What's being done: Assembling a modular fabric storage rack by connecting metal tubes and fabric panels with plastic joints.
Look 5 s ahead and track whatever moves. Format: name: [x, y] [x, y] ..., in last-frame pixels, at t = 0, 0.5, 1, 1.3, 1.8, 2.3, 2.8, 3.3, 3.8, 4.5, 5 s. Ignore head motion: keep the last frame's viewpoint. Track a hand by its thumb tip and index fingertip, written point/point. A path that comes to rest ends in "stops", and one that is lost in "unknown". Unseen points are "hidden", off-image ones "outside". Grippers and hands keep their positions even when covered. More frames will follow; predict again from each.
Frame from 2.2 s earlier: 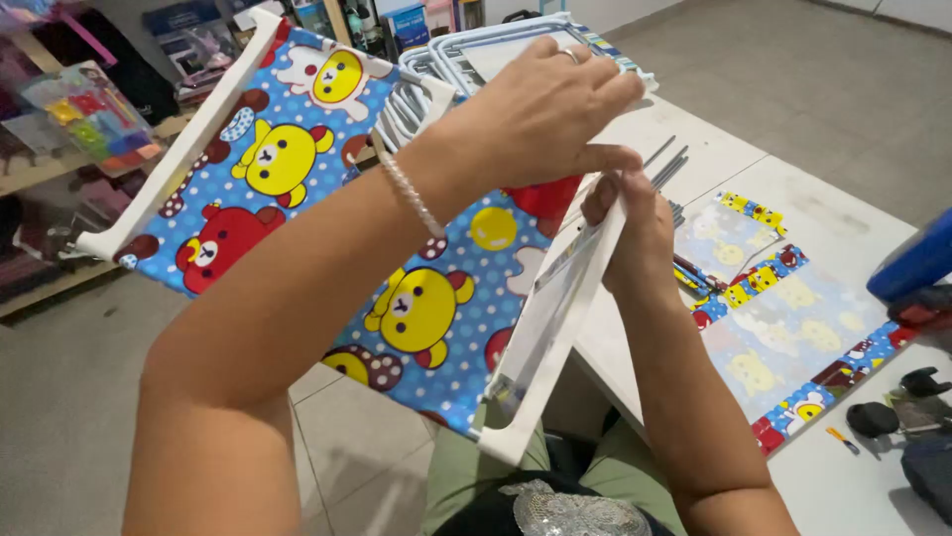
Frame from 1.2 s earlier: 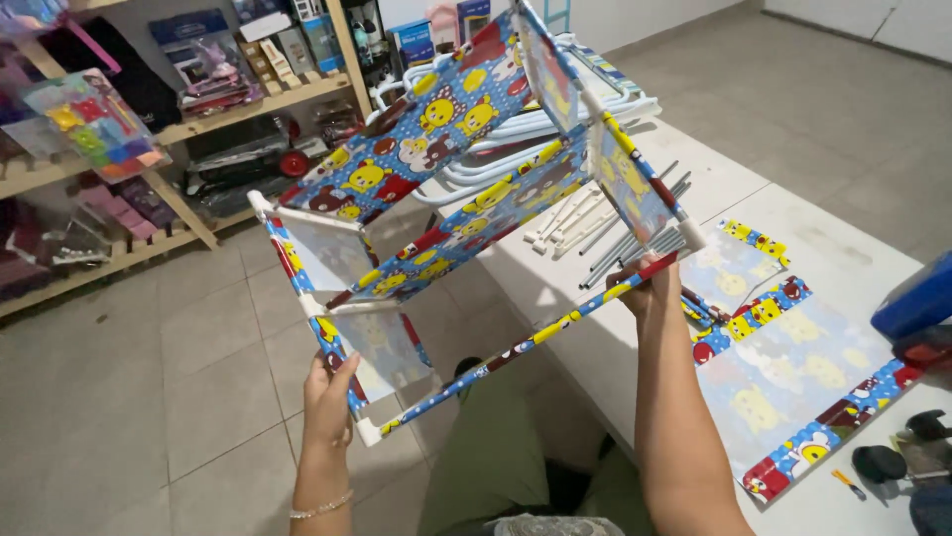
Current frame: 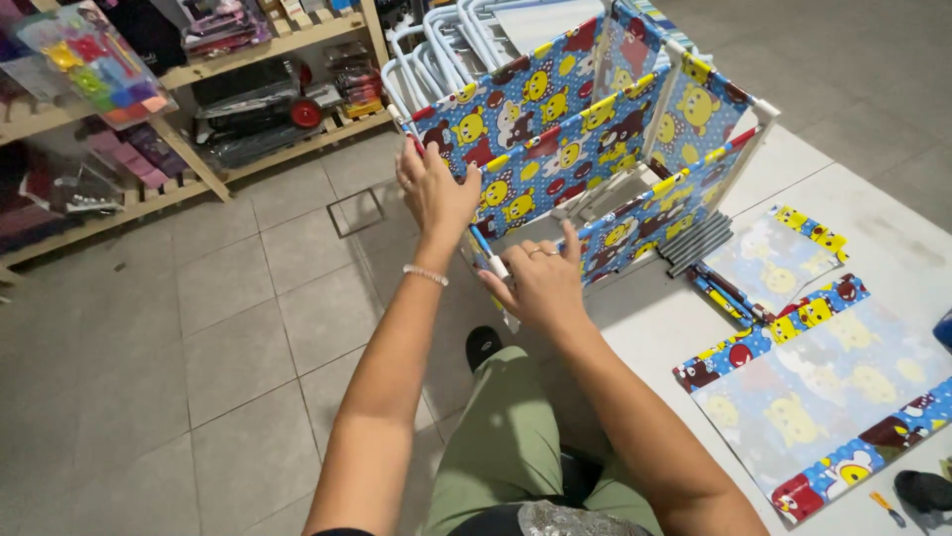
cartoon fabric storage rack: [573, 149] [574, 149] [562, 145] [546, 148] [534, 129] [518, 140] [487, 151] [397, 153] [576, 63] [587, 65] [568, 78]
long cartoon fabric panel: [654, 220] [649, 217] [637, 213] [582, 265] [547, 263] [485, 267] [459, 284] [391, 311] [549, 214] [715, 138] [679, 195]
white plastic connector bar: [739, 171] [737, 163] [726, 161] hidden hidden hidden hidden hidden [580, 244] [597, 226] [546, 258]
left hand: [473, 171]/[433, 147] [494, 179]/[477, 183] [478, 181]/[465, 181] [459, 169]/[443, 169] [416, 149]/[404, 144] [720, 106]/[661, 110] [670, 117]/[645, 93] [596, 84]/[595, 69] outside [651, 21]/outside [525, 52]/[534, 54]
right hand: [482, 275]/[508, 267] [479, 262]/[504, 269] [476, 296]/[497, 280] [635, 230]/[685, 193] [735, 199]/[711, 228] [687, 213]/[667, 245] [651, 249]/[630, 277] [624, 301]/[597, 322] [709, 197]/[700, 186] [630, 204]/[630, 201] [577, 225]/[586, 235]

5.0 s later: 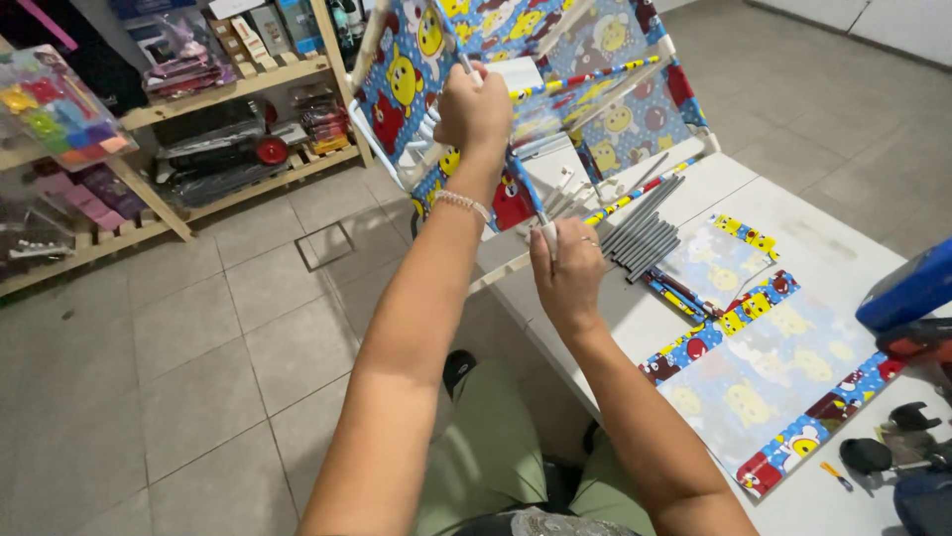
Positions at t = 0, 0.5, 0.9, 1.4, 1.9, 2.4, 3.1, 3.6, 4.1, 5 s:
cartoon fabric storage rack: [521, 104] [506, 77] [539, 79] [539, 85] [518, 105] [479, 147] [454, 18] [498, 10] [513, 36] [560, 185]
long cartoon fabric panel: [625, 201] [604, 214] [563, 207] [545, 224] [501, 243] [461, 268] [503, 378] [511, 387] [528, 386] [511, 402]
white plastic connector bar: [513, 265] [514, 301] [596, 247] [691, 184] hidden hidden [604, 338] [604, 366] [635, 369] [767, 414]
white plastic connector bar: hidden hidden hidden [399, 241] hidden hidden hidden hidden hidden [270, 373]
left hand: [482, 83]/[490, 86] [412, 75]/[413, 71] [395, 60]/[391, 66] [352, 113]/[332, 101] [477, 72]/[458, 55] [638, 129]/[617, 122] [508, 33]/[510, 15] [501, 75]/[513, 70] [502, 54]/[505, 53] [290, 405]/[305, 371]
right hand: [538, 232]/[547, 242] [542, 277]/[549, 285] [645, 242]/[688, 208] [750, 172]/[742, 177] [698, 190]/[675, 217] [639, 216]/[614, 242] [607, 354]/[586, 371] [616, 411]/[623, 385] [648, 416]/[650, 401] [762, 389]/[736, 407]

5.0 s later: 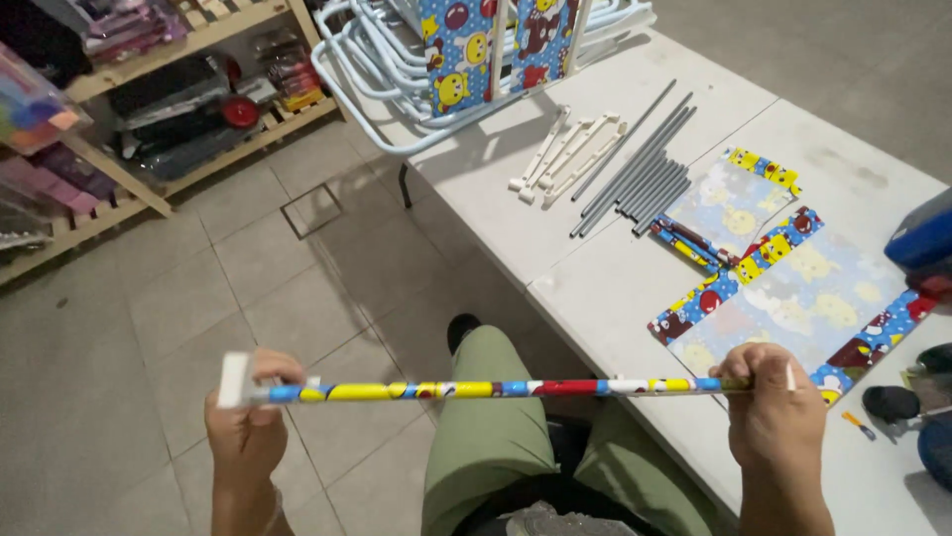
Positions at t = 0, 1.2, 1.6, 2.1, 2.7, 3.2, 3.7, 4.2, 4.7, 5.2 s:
long cartoon fabric panel: [506, 389] [636, 484] [632, 485] [631, 470] [637, 504] [687, 391] [682, 360] [685, 402] [688, 389] [711, 375]
white plastic connector bar: [788, 380] outside outside hidden hidden outside [917, 465] outside outside outside
white plastic connector bar: [235, 381] [431, 358] [411, 377] [423, 363] [405, 383] [500, 283] [484, 258] [468, 283] [460, 290] [477, 288]
left hand: [261, 416]/[277, 372] [433, 360]/[439, 384] [411, 384]/[421, 401] [416, 360]/[421, 390] [398, 345]/[413, 375] [469, 352]/[476, 364] [457, 338]/[471, 347] [469, 341]/[474, 363] [469, 349]/[478, 361] [476, 347]/[480, 368]
right hand: [783, 353]/[752, 371] outside outside/[901, 529] outside outside outside [878, 484]/[853, 470] [928, 535]/[889, 529] [911, 495]/[877, 507] [912, 473]/[901, 486]

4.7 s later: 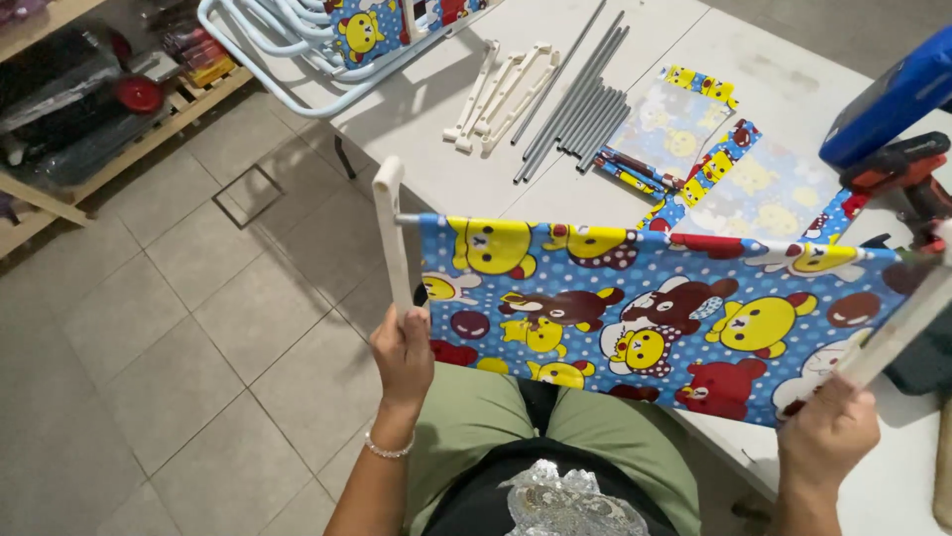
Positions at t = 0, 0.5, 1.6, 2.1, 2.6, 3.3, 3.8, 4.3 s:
long cartoon fabric panel: [640, 316] [659, 298] hidden [813, 274] [705, 306] [574, 308] [325, 146] [713, 175]
white plastic connector bar: [892, 331] [898, 318] hidden outside [938, 369] outside hidden hidden
white plastic connector bar: [394, 253] [413, 248] [467, 90] [471, 97] stops
long metal tube: hidden hidden hidden [687, 348] [644, 388] [759, 469] hidden hidden
long metal tube: hidden hidden hidden [884, 177] [752, 222] [871, 310] hidden hidden
left hand: [412, 313]/[428, 324] [421, 309]/[431, 330] [456, 144]/[453, 137] [527, 155]/[534, 126] [473, 253]/[472, 225] [435, 218]/[439, 235] [195, 74]/[219, 96] [715, 247]/[762, 255]
right hand: [849, 377]/[821, 394] [849, 358]/[841, 371] unknown

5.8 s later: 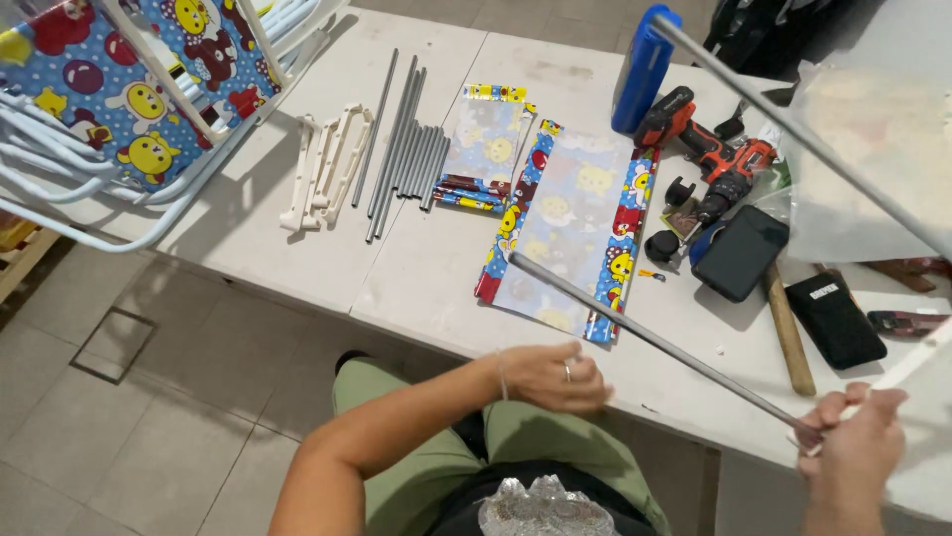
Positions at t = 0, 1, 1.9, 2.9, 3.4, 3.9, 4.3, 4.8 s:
white plastic connector bar: [907, 372] [636, 346] [682, 280] hidden hidden [775, 275] [625, 307] [581, 344]
long metal tube: [654, 342] [455, 412] [465, 386] [359, 207] [369, 184] stops
long metal tube: [811, 144] [431, 313] [507, 198] hidden hidden [634, 188] [428, 244] [378, 328]
left hand: [592, 382]/[610, 386] [587, 417]/[555, 427] [535, 399]/[519, 387] [385, 158]/[380, 132] [382, 134]/[379, 127] [381, 143]/[355, 111] [488, 258]/[490, 248] [396, 315]/[423, 303]
right hand: [901, 387]/[847, 394] [611, 394]/[611, 402] [660, 340]/[632, 371] unknown

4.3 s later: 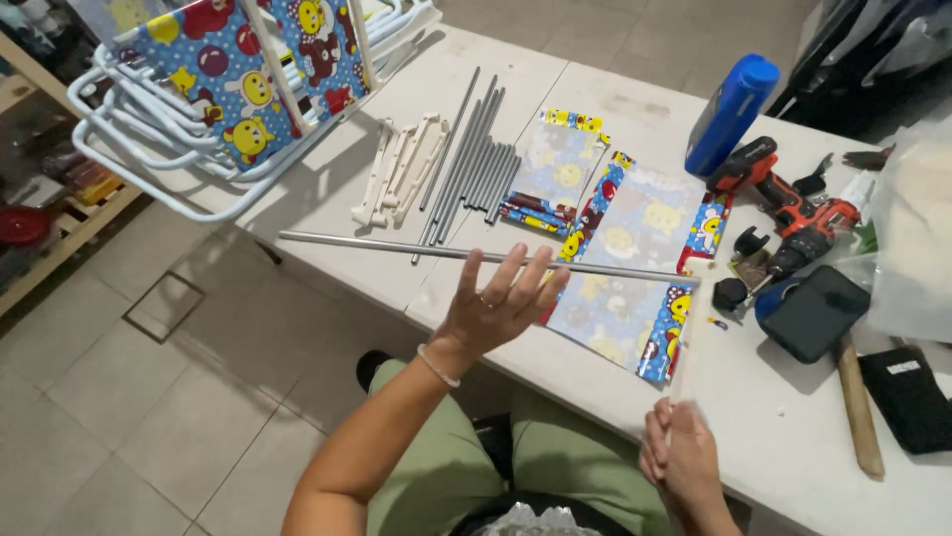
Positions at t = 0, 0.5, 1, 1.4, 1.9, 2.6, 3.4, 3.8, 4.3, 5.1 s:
white plastic connector bar: [689, 350] [640, 381] [665, 425] [750, 349] [681, 324] [648, 278] [379, 164] stops
long metal tube: [488, 256] [435, 330] [471, 422] [398, 277] [430, 190] [433, 174] stops
black smartphone: [815, 313] [815, 313] [815, 313] [815, 313] [815, 313] [815, 313] [815, 313] [815, 313] [804, 321] [796, 331]
left hand: [557, 279]/[566, 270] [457, 321]/[487, 313] [459, 437]/[484, 455] [381, 299]/[389, 292] [422, 194]/[433, 171] [499, 162]/[494, 152] [366, 210]/[362, 185] [373, 197]/[368, 175] [423, 204]/[421, 186] [447, 280]/[445, 262]
right hand: [679, 395]/[659, 423] [648, 436]/[640, 466] [685, 444]/[691, 448] [749, 406]/[746, 422] [683, 381]/[663, 395] [646, 340]/[636, 336] [763, 354]/[786, 341] [781, 341]/[808, 334] [820, 349]/[777, 344] [816, 369]/[780, 366]

